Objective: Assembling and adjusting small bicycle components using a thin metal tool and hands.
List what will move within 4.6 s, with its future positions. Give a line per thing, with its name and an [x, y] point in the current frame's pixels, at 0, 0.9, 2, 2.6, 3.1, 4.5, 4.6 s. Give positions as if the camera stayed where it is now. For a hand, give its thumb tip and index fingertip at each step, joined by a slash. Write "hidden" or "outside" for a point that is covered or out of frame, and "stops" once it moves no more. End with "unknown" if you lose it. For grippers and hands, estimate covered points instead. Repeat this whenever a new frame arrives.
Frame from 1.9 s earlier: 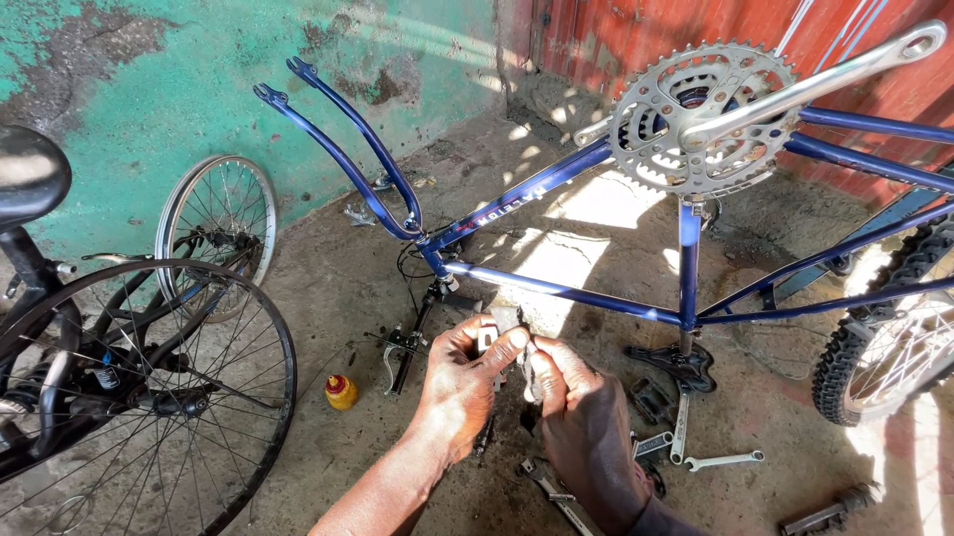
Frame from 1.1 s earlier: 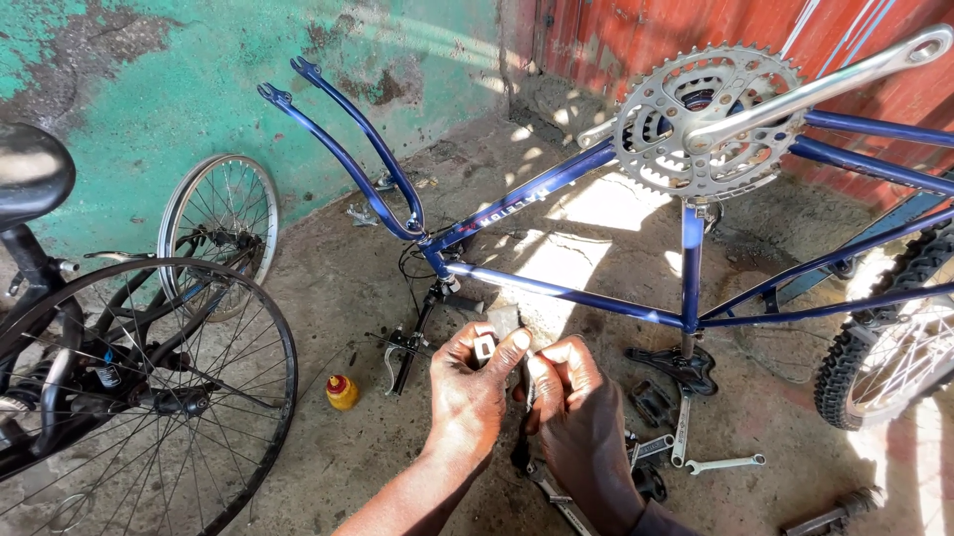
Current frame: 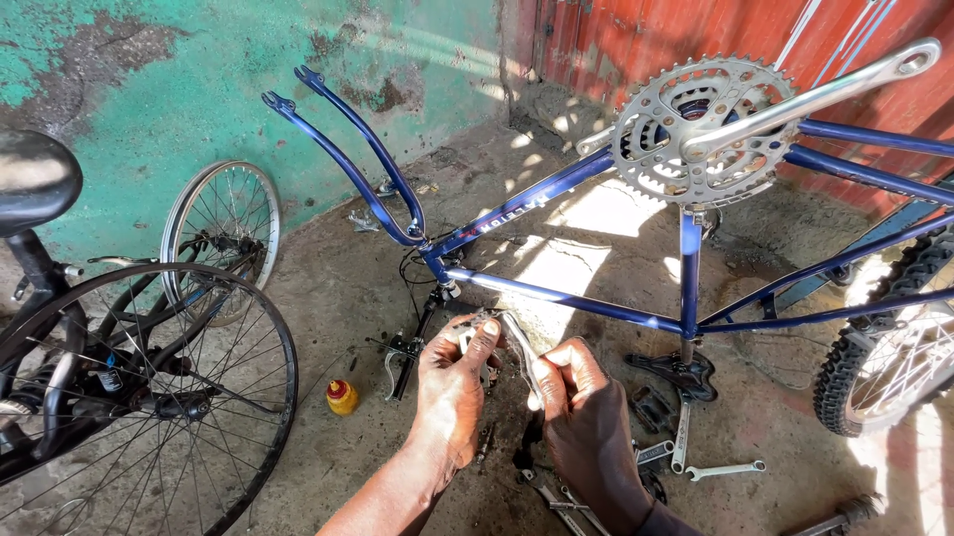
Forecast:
silver and black bicycle pedal: [477, 348] [482, 355] [463, 338] [458, 339] [456, 331] [448, 342] [450, 343]
gray and black cloth strip: [520, 345] [514, 355] [511, 362] [502, 356] [504, 359] [487, 322] [489, 320]
red-handled screwdriver: hidden hidden [569, 451] [506, 456] [482, 433] [543, 493] [548, 494]
left hand: [492, 327]/[496, 326] [470, 312]/[490, 327] [498, 330]/[496, 335] [489, 323]/[489, 328] [487, 314]/[490, 318] [440, 305]/[453, 303] [447, 301]/[460, 311]
right hand: [540, 374]/[540, 377] [535, 376]/[535, 379] [534, 378]/[519, 372] [522, 395]/[518, 381] [543, 413]/[545, 363] [498, 384]/[498, 385] [503, 383]/[500, 383]

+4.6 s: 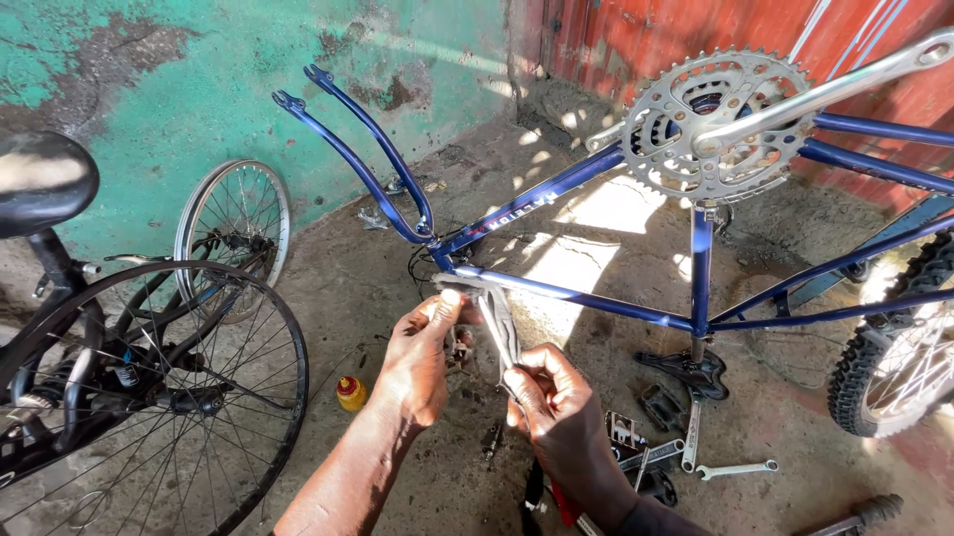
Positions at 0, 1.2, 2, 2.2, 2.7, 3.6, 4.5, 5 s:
silver and black bicycle pedal: [458, 341] [449, 325] [466, 332] [466, 332] [464, 337] [475, 365] [437, 366] [441, 338]
gray and black cloth strip: [496, 319] [500, 330] [505, 353] [503, 353] [503, 343] [534, 349] [518, 345] [504, 344]
red-handled screwdriver: [556, 493] [596, 508] hidden hidden hidden [597, 486] hidden hidden
left hand: [454, 299]/[467, 310] [467, 302]/[474, 317] [498, 325]/[496, 321] [494, 322]/[493, 321] [462, 295]/[482, 309] [503, 398]/[489, 352] [466, 346]/[467, 337] [461, 321]/[459, 324]
right hand: [511, 382]/[508, 382] [525, 379]/[517, 384] [520, 384]/[516, 387] [519, 384]/[515, 385] [522, 382]/[519, 387] [548, 367]/[537, 362] [553, 369]/[548, 371] [546, 395]/[531, 378]

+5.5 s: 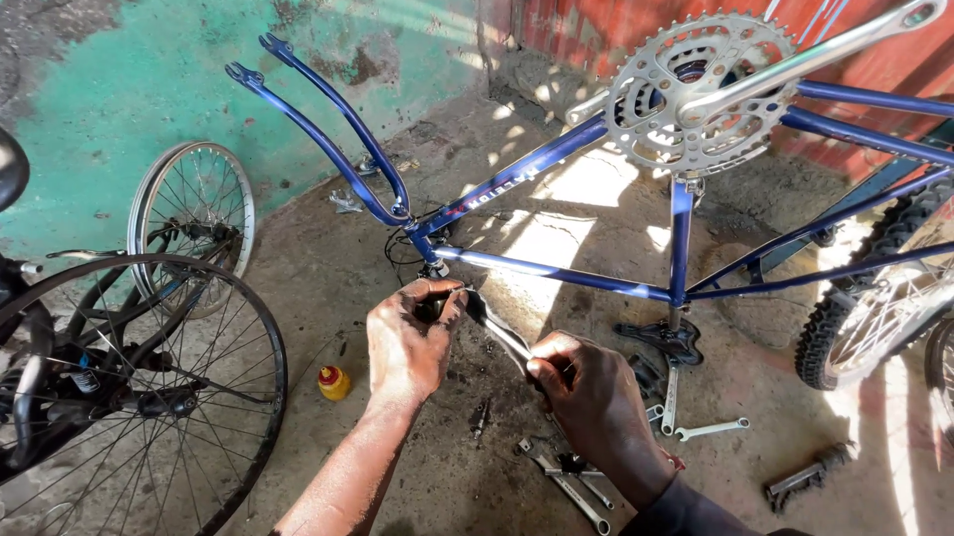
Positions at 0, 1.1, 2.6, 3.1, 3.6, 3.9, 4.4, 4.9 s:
silver and black bicycle pedal: [431, 310] [530, 368] [530, 384] [523, 393] [515, 388] [514, 388] [468, 365] [480, 365]
gray and black cloth strip: [502, 333] [545, 323] [544, 303] [524, 310] [524, 311] [519, 313] [528, 338] [527, 339]
left hand: [455, 302]/[458, 294] [551, 361]/[548, 350] [547, 350]/[555, 339] [546, 349]/[545, 350] [536, 340]/[537, 350] [543, 339]/[509, 344] [495, 313]/[497, 315] [495, 323]/[498, 325]
right hand: [536, 368]/[531, 370] [570, 357]/[557, 359] [567, 352]/[556, 349] [559, 364]/[550, 359] [559, 361]/[547, 354] [549, 357]/[544, 354] [551, 371]/[542, 363] [552, 372]/[544, 371]

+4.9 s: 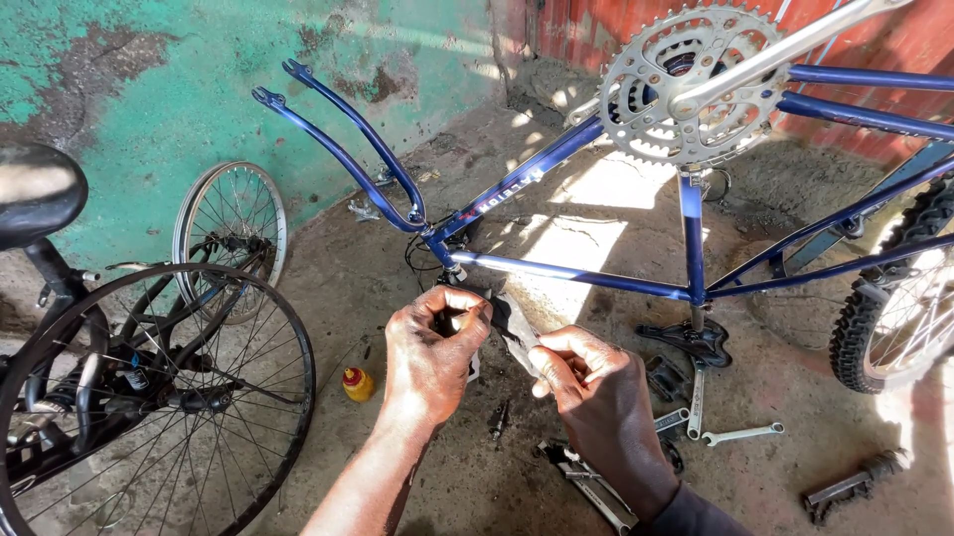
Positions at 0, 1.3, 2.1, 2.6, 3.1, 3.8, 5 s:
left hand: [484, 317]/[486, 319] [486, 310]/[493, 308] [488, 303]/[497, 300] [497, 312]/[503, 307] [488, 310]/[492, 293] [488, 319]/[489, 303] [485, 309]/[483, 297]
right hand: [538, 364]/[531, 363] [540, 363]/[533, 361] [541, 362]/[532, 362] [540, 366]/[536, 367] [550, 355]/[549, 351] [551, 363]/[553, 354] [533, 372]/[532, 351]

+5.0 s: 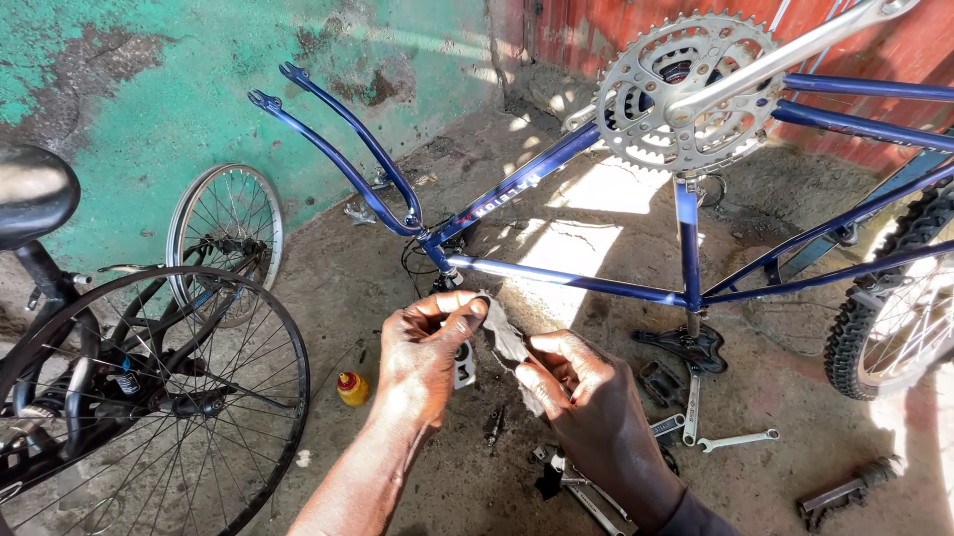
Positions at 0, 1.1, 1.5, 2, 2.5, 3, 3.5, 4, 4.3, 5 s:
silver and black bicycle pedal: [462, 362] [466, 370] [461, 367] [457, 363] [424, 334] [456, 333] [460, 326] [436, 385] [446, 390] [453, 323]
gray and black cloth strip: [505, 337] [510, 341] [508, 342] [508, 334] [478, 360] [492, 376] [501, 371] [506, 349] [498, 350] [562, 326]
red-handled screwdriver: hidden hidden hidden hidden [645, 470] [656, 469] [665, 467] [666, 474] [641, 447] [580, 378]
left hand: [479, 314]/[477, 302] [489, 323]/[491, 312] [483, 317]/[483, 309] [481, 318]/[478, 292] [411, 278]/[441, 285] [463, 298]/[476, 290] [456, 317]/[459, 303] [453, 299]/[471, 337] [465, 307]/[468, 313] [436, 279]/[460, 281]
right hand: [526, 377]/[525, 356] [525, 370]/[523, 376] [524, 376]/[522, 390] [531, 373]/[521, 363] [523, 390]/[524, 379] [525, 395]/[528, 384] [527, 390]/[530, 376] [535, 375]/[526, 372] [531, 383]/[528, 385] [591, 318]/[585, 330]

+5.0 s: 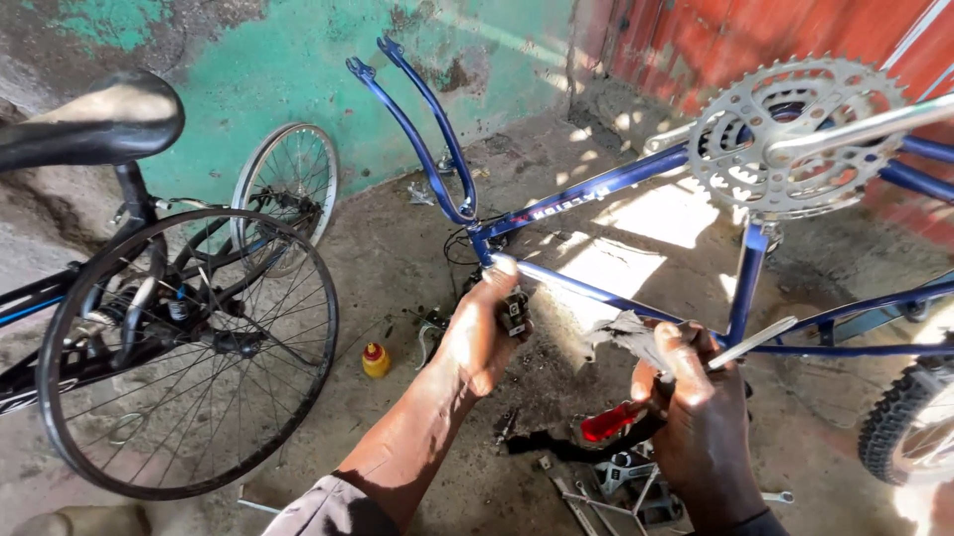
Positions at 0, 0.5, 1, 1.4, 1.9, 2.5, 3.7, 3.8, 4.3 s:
silver and black bicycle pedal: [514, 314] [545, 320] [538, 330] [501, 296] [555, 341] [533, 329] [519, 355] [515, 350] [497, 321]
gray and black cloth strip: [634, 338] [640, 333] [632, 332] [653, 311] [684, 314] [646, 333] [507, 414] [522, 384] [560, 353]
red-handled screwdriver: [671, 390] [667, 380] [661, 379] [687, 372] [703, 375] [659, 378] [560, 518] stops
left hand: [507, 268]/[527, 275] [578, 346]/[557, 292] [582, 361]/[572, 308] [566, 351]/[573, 316] [577, 367]/[564, 379] [553, 363]/[560, 336] [553, 374]/[548, 391] [559, 352]/[546, 365] [520, 344]/[523, 336]
right hand: [666, 335]/[658, 346] [687, 326]/[682, 334] [702, 325]/[689, 334] [752, 318]/[731, 332] [778, 316]/[762, 333] [692, 341]/[697, 357] [613, 352]/[589, 348] [554, 351]/[548, 340] [589, 336]/[578, 361]

